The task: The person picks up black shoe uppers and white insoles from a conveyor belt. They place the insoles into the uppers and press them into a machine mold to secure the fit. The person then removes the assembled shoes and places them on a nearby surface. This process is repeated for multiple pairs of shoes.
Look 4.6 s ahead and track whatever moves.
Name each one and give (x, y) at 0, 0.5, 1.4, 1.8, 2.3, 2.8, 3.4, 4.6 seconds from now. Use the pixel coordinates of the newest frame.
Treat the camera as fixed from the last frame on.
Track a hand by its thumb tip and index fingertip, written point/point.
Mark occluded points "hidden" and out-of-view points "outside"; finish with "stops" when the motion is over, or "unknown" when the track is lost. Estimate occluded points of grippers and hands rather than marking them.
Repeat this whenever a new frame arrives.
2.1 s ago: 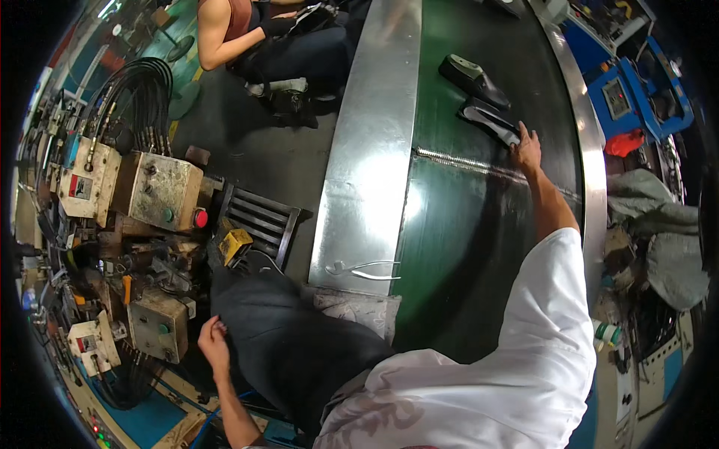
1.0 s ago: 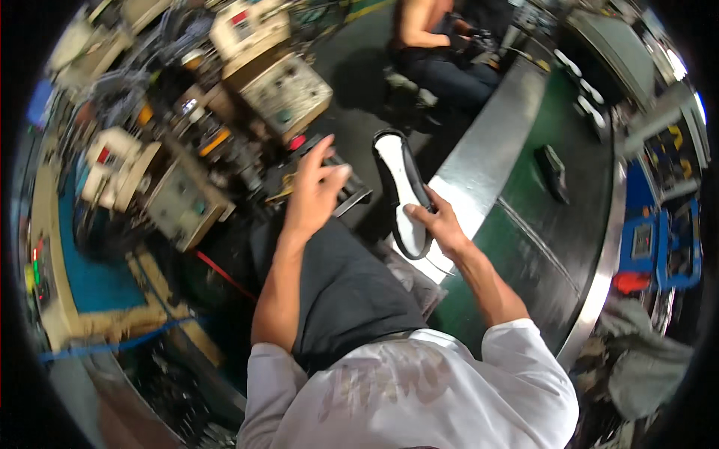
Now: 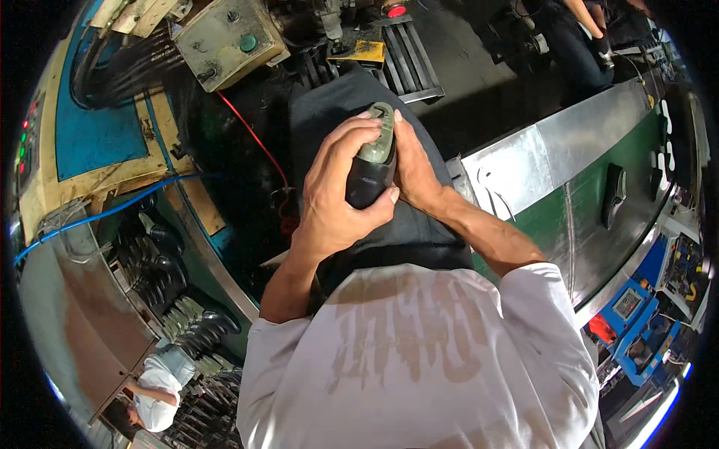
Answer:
black shoe on last with white insole: (371, 159) (350, 97) outside outside outside hidden hidden hidden
black shoe on last with white insole: (615, 194) (615, 194) (615, 194) (615, 194) (615, 194) (615, 194) (615, 194) (599, 193)
left hand: (384, 188)/(379, 129) (372, 143)/(323, 41) (339, 100)/(326, 85) (331, 102)/(321, 90) (326, 106)/(317, 94) (330, 107)/(323, 93) (316, 100)/(311, 88) (213, 172)/(211, 160)
right hand: (385, 171)/(389, 114) (382, 149)/(383, 75) outside outside outside unknown

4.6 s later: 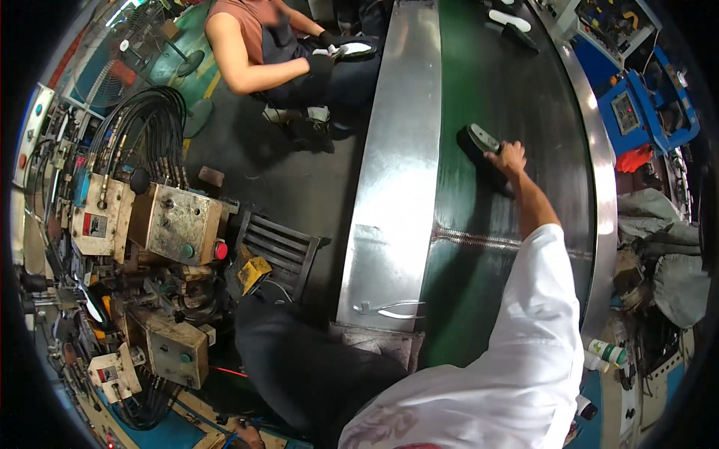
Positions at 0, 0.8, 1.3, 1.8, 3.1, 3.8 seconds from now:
black shoe on last with white insole: (92, 305) (92, 305) (92, 305) (92, 305) (92, 305) (150, 372)
black shoe on last with white insole: (485, 148) (287, 356) (245, 422) (256, 412) (225, 371) (109, 310)
left hand: (243, 420)/(237, 414) (230, 342)/(216, 320) (227, 403)/(214, 393) (285, 421)/(229, 400) (211, 347)/(210, 340) (158, 380)/(152, 356)
right hand: (486, 157)/(501, 146) (322, 301)/(303, 322) (295, 405)/(266, 364) (301, 373)/(259, 353) (287, 376)/(257, 362) (148, 320)/(124, 310)

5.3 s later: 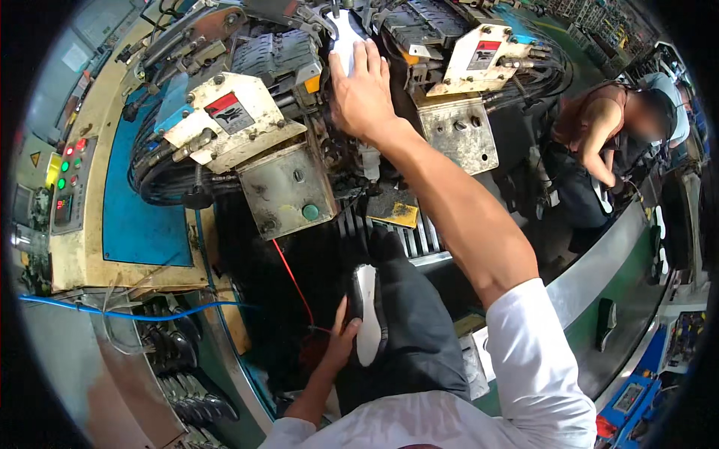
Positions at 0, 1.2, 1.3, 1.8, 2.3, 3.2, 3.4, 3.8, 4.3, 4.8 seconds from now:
black shoe on last with white insole: (366, 314) (227, 434) (236, 436) (222, 438) hidden hidden hidden hidden hidden hidden
black shoe on last with white insole: (349, 47) (348, 56) (348, 56) (348, 56) (348, 56) (348, 56) (348, 56) (348, 56) (348, 56) (375, 113)
left hand: (358, 321)/(347, 298) (255, 429)/(232, 428) (262, 438)/(241, 428) (246, 440)/(228, 430) (237, 420)/(230, 415) (375, 279)/(366, 261) (371, 277)/(361, 259) (368, 277)/(358, 259) (303, 140)/(311, 138) (357, 102)/(364, 98)
right hand: (339, 88)/(339, 53) (399, 252)/(399, 232) (404, 251)/(402, 231) (413, 250)/(411, 230) (381, 284)/(390, 252) (385, 281)/(395, 257) (380, 279)/(390, 255) (378, 280)/(387, 255) (382, 275)/(391, 254) (385, 273)/(395, 253)

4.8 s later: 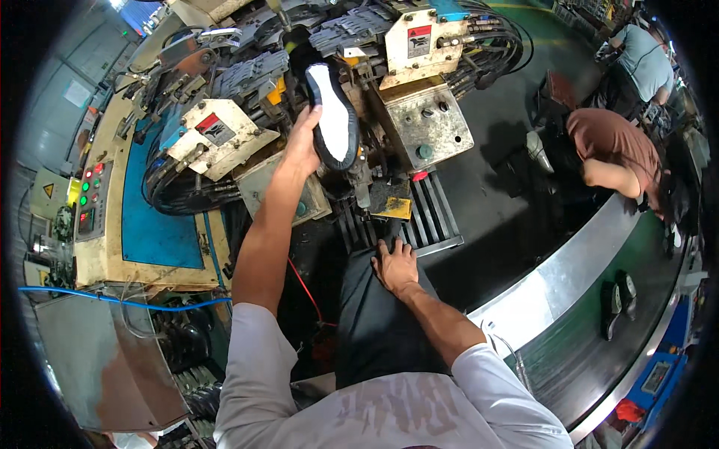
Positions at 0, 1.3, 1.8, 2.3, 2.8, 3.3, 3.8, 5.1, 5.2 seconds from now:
black shoe on last with white insole: (330, 112) (245, 428) (249, 440) hidden hidden hidden hidden hidden hidden
black shoe on last with white insole: (611, 310) (611, 310) (611, 310) (611, 310) (611, 310) (604, 309) (598, 315) (380, 333) (374, 332)
left hand: (319, 106)/(328, 102) (274, 433)/(254, 423) (262, 407)/(263, 407) (387, 293)/(391, 276) (444, 309)/(448, 299) (430, 305)/(435, 298) (433, 305)/(438, 298) (362, 283)/(363, 268) (353, 289)/(348, 268)
right hand: (375, 260)/(383, 241) (386, 249)/(387, 223) (382, 254)/(381, 229) (490, 253)/(493, 238) (515, 406)/(515, 411) (593, 315)/(608, 312) (587, 319)/(598, 314) (397, 344)/(413, 310) (395, 344)/(410, 305)

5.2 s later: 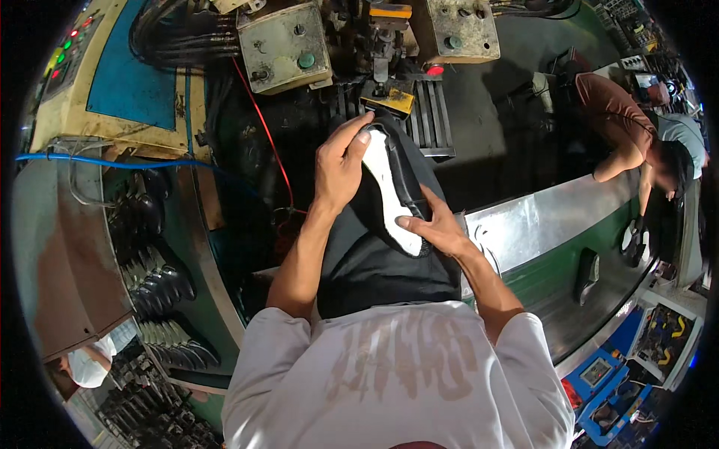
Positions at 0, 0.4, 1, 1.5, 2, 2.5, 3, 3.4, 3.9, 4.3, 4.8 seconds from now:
black shoe on last with white insole: (392, 189) (379, 175) (398, 160) (448, 18) outside outside outside outside outside stops
left hand: (368, 139)/(366, 114) (370, 195)/(367, 141) (375, 129)/(367, 121) (378, 102)/(358, 86) (380, 111)/(379, 94) (365, 130)/(368, 114) (363, 130)/(367, 116) (370, 133)/(374, 121) (364, 124)/(368, 117) (356, 123)/(361, 116) (338, 109)/(348, 101)
right hand: (399, 221)/(415, 185) (399, 212)/(419, 155) (409, 220)/(398, 175) (448, 114)/(440, 54) (385, 14)/outside (383, 8)/outside outside outside (433, 48)/(436, 19) (491, 370)/(489, 374) (561, 291)/(573, 297)

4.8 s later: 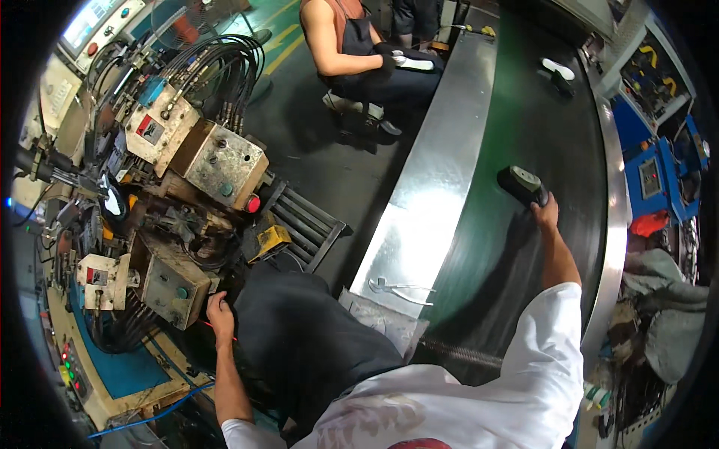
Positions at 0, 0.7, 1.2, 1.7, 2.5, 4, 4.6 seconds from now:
black shoe on last with white insole: (526, 187) (505, 222) (358, 280) (263, 345) (267, 346) (245, 360) (240, 313)
left hand: (223, 304)/(223, 293) (233, 334)/(236, 327) (284, 265)/(279, 234) (244, 310)/(238, 299) (256, 308)/(250, 297) (266, 370)/(239, 347) (233, 294)/(228, 286)
right hand: (533, 205)/(550, 193) (497, 231)/(516, 227) (395, 245)/(373, 253) (255, 315)/(258, 293) (257, 304)/(259, 289) (289, 344)/(264, 306) (294, 341)/(260, 323)

